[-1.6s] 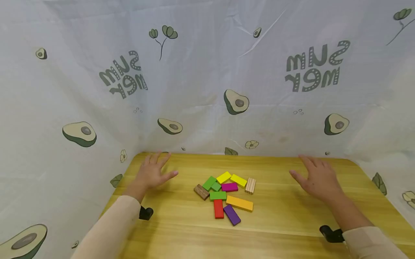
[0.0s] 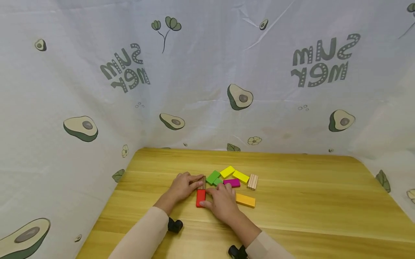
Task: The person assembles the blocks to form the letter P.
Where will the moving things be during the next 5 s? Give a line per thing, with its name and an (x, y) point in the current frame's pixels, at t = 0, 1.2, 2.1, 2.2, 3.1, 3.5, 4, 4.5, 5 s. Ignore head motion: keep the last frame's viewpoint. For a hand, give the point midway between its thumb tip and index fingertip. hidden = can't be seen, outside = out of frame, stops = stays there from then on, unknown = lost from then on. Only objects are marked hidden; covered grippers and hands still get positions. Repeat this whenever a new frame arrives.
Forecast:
dark brown wooden block: (202, 182) (202, 173) (202, 163) stops
red block: (201, 198) (198, 186) (200, 176) stops
long orange block: (244, 200) (242, 206) (242, 206) (239, 204) (200, 192) (200, 192) (198, 193) stops
left hand: (210, 180) (210, 174) (211, 165) unknown
right hand: (210, 199) (249, 203) (247, 210) (244, 207) (206, 196) (206, 197) (205, 197) (204, 197) (209, 190)

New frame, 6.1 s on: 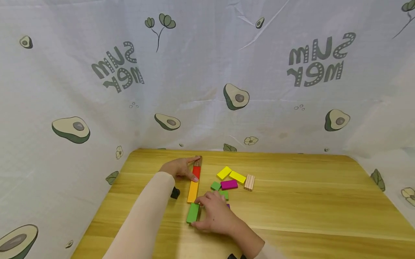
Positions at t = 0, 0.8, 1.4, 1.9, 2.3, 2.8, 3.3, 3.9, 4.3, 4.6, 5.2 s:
light striped wooden block: (250, 182) (250, 182) (250, 182) (249, 182) (228, 184) (184, 229) (188, 236) (185, 233) stops
right hand: (200, 216) (197, 214) (213, 195) (257, 184) (235, 187) (190, 234) (195, 227) (193, 221) (194, 221) (195, 221) (222, 216)

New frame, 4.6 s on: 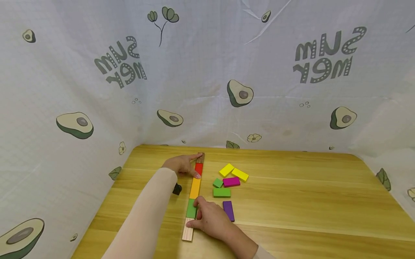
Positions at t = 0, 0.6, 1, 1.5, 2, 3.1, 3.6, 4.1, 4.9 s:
purple block: (228, 211) (226, 208) (227, 211) (220, 171) (215, 152) (211, 152) stops
yellow block: (226, 170) (226, 170) (226, 170) (226, 170) (226, 170) (226, 170) (226, 170) (225, 170) (227, 154)
right hand: (197, 218) (224, 214) (241, 220) (234, 176) (228, 154) (224, 152) (230, 158) (236, 168) (240, 156)

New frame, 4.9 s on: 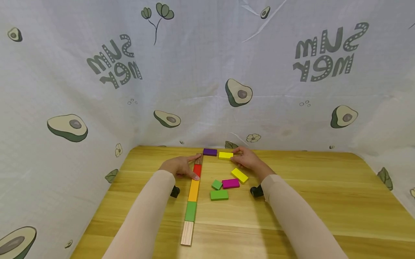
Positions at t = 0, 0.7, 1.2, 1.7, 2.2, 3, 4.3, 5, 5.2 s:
yellow block: (239, 176) (239, 176) (239, 176) (239, 176) (239, 176) (240, 176) (234, 160) stops
right hand: (239, 157) (237, 154) (236, 153) (237, 153) (237, 152) (248, 178) (242, 160) (221, 188) (219, 186)

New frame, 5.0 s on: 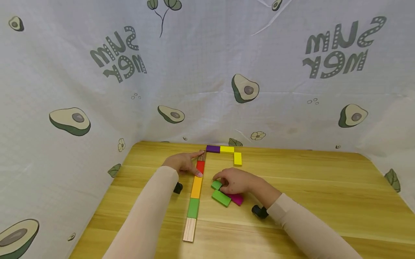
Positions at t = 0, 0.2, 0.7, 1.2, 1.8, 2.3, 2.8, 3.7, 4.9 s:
small green square block: (216, 185) (213, 183) (207, 174) stops
magenta block: (236, 199) (236, 199) (236, 199) (236, 199) (230, 182) (218, 174) stops
green rectangular block: (221, 198) (221, 198) (221, 198) (221, 198) (221, 198) (221, 198) (221, 198) (223, 201) (235, 172)
right hand: (224, 187) (222, 184) (214, 177) (225, 181) (243, 190) (230, 178) (228, 180) (232, 206) (245, 178)

